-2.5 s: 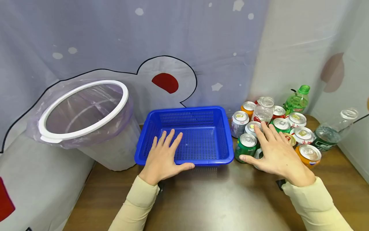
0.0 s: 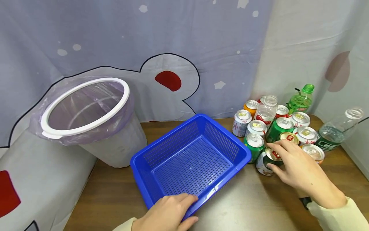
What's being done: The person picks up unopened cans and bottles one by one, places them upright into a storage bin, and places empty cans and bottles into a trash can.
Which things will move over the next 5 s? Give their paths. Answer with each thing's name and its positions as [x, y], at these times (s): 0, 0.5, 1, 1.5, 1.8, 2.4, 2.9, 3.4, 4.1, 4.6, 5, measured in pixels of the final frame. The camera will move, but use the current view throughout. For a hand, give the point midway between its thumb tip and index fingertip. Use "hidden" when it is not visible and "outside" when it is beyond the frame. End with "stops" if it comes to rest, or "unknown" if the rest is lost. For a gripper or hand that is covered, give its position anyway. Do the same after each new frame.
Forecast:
blue plastic basket: [190, 166] [190, 170] [190, 170] [186, 171] [187, 171] [197, 168] [201, 167] [206, 167] stops
dark green can with gold top: [268, 162] [268, 162] [268, 162] [268, 162] [268, 162] [266, 161] [266, 161] [265, 146] [201, 132] [189, 135] [187, 135]
left hand: [197, 205] [167, 143] [161, 144] [153, 151] [154, 159] [163, 163] [168, 153] [173, 151] stops
right hand: [265, 155] [265, 154] [265, 155] [265, 156] [265, 156] [266, 154] [266, 155] [262, 140] [199, 127] [187, 131] [184, 130]

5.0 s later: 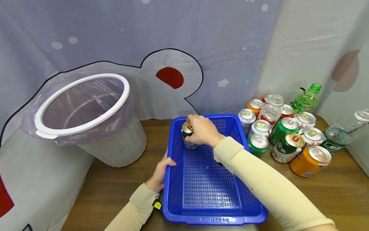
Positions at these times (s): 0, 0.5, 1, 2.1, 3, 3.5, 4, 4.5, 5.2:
right hand: [187, 130] [184, 130] [184, 131] [190, 133] [238, 139] [286, 146] [309, 148] [310, 155] [312, 157]

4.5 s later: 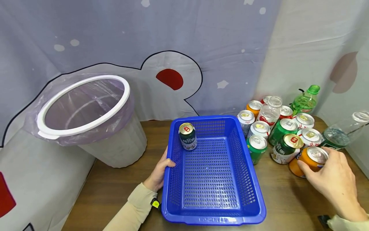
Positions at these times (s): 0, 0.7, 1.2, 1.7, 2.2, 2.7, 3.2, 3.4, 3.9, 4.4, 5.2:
orange soda can: [307, 162] [308, 163] [308, 164] [308, 161] [295, 148] [273, 134] [243, 126] [231, 128] [210, 132] [207, 135] [204, 135]
right hand: [309, 156] [310, 158] [310, 159] [309, 156] [296, 142] [273, 128] [240, 121] [228, 122] [209, 128] [206, 131] [202, 132]

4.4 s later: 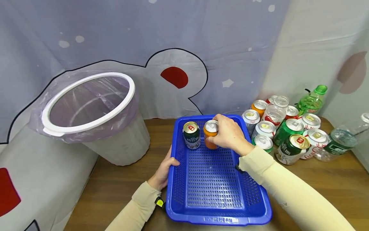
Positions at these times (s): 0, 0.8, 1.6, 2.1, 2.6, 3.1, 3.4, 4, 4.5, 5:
right hand: [210, 131] [206, 131] [207, 131] [207, 132] [212, 130] [224, 126] [241, 124] [260, 135] [264, 141] [261, 145]

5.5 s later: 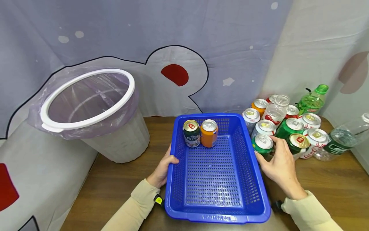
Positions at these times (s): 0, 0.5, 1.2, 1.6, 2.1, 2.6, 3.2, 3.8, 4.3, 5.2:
green Sprite can: [262, 146] [268, 146] [254, 128] [234, 126] [229, 132] stops
right hand: [261, 145] [270, 142] [255, 121] [234, 120] [228, 127] [225, 128] [225, 128] [226, 129] [226, 128] [244, 124]

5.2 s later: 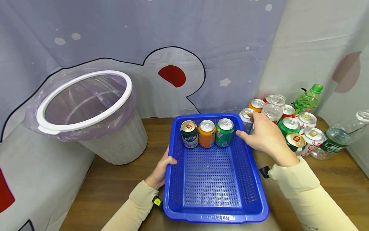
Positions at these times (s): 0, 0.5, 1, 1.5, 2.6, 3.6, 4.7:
dark green can with gold top: [293, 142] [293, 142] [293, 142] [289, 148] [288, 148] [279, 139] [197, 146]
right hand: [241, 123] [269, 128] [300, 140] [294, 145] [291, 145] [280, 134] [196, 143]

